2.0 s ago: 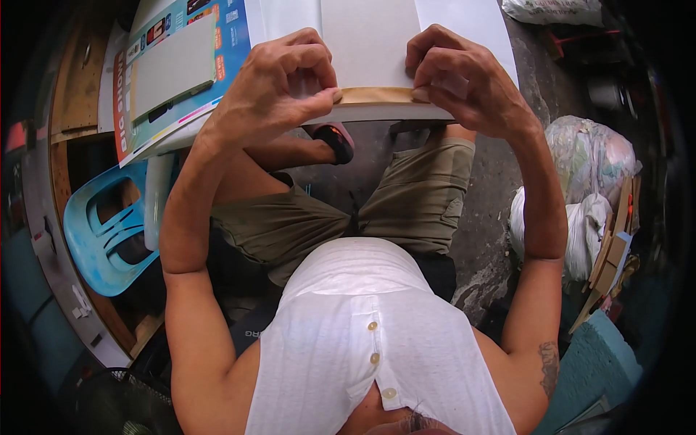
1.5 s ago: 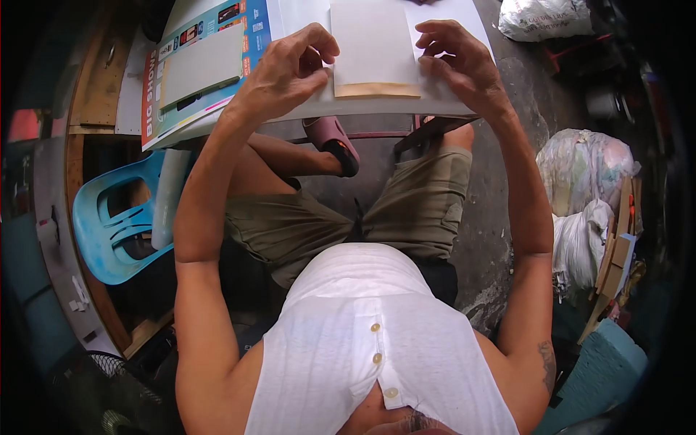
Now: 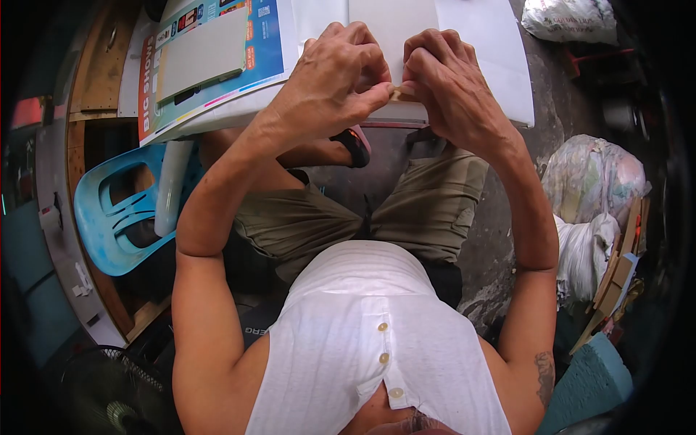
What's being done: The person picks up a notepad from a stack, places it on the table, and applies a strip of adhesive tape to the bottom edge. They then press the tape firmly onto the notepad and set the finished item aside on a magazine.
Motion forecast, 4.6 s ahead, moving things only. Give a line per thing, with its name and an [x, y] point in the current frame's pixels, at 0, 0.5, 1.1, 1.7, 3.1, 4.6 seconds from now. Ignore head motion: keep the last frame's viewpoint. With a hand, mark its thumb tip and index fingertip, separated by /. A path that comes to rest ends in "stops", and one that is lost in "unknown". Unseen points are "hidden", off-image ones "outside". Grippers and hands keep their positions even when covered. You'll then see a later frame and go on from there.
gray-backed notepad with taped edge: [396, 41] [401, 46] [401, 46] [398, 46] [370, 50] [194, 53]
left hand: [383, 88]/[375, 77] [381, 118]/[416, 104] [330, 116]/[343, 79] [371, 87]/[377, 67] [347, 128]/[336, 97] [162, 101]/[154, 88]
right hand: [411, 91]/[412, 70] [462, 78]/[469, 51] [440, 92]/[453, 64] [421, 92]/[442, 48] [415, 114]/[401, 97] [247, 76]/[247, 53]

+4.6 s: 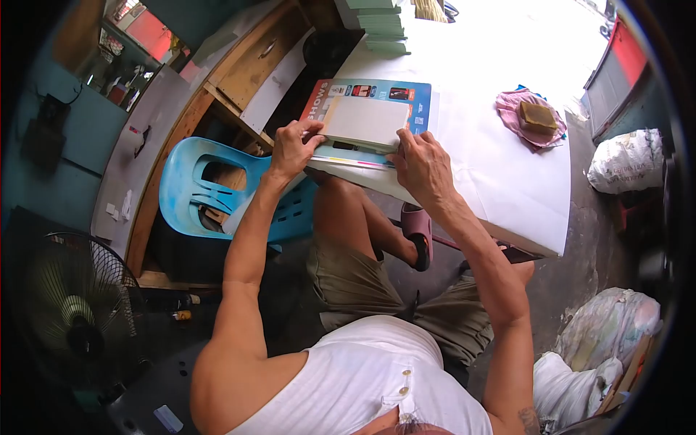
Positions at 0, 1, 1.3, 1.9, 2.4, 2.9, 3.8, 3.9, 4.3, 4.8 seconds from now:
white-covered notepad with green pages: hidden outside outside [432, 38] [509, 179] [503, 187] [503, 175] [499, 178] [481, 182] [488, 185]
brown paper tape strip: hidden hidden hidden hidden hidden hidden [471, 211] [476, 267] [479, 259] [490, 228]
left hand: [323, 137]/[321, 123] outside outside [406, 81]/[409, 35] [492, 208]/[518, 168] [504, 196]/[509, 173] [498, 159]/[496, 139] [487, 162]/[486, 136] [455, 208]/[454, 176] [463, 214]/[463, 185]
right hand: [395, 159]/[403, 144] [471, 166]/[482, 137] [471, 167]/[480, 138] [493, 162]/[512, 137] [566, 238]/[578, 232] [535, 232]/[550, 223] [496, 218]/[492, 203] [490, 236]/[492, 215] [495, 229]/[501, 208] [510, 228]/[511, 219]

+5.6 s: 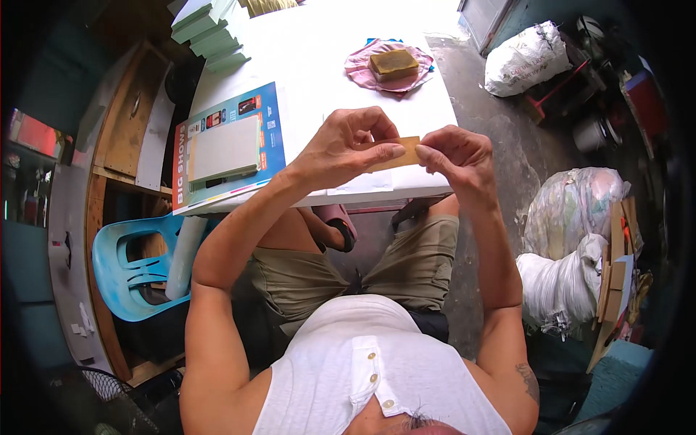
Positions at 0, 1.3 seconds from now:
brown paper tape strip: [389, 154] [400, 64]
left hand: [401, 152]/[393, 145] [419, 104]/[406, 60]
right hand: [418, 153]/[416, 149] [420, 69]/[422, 74]

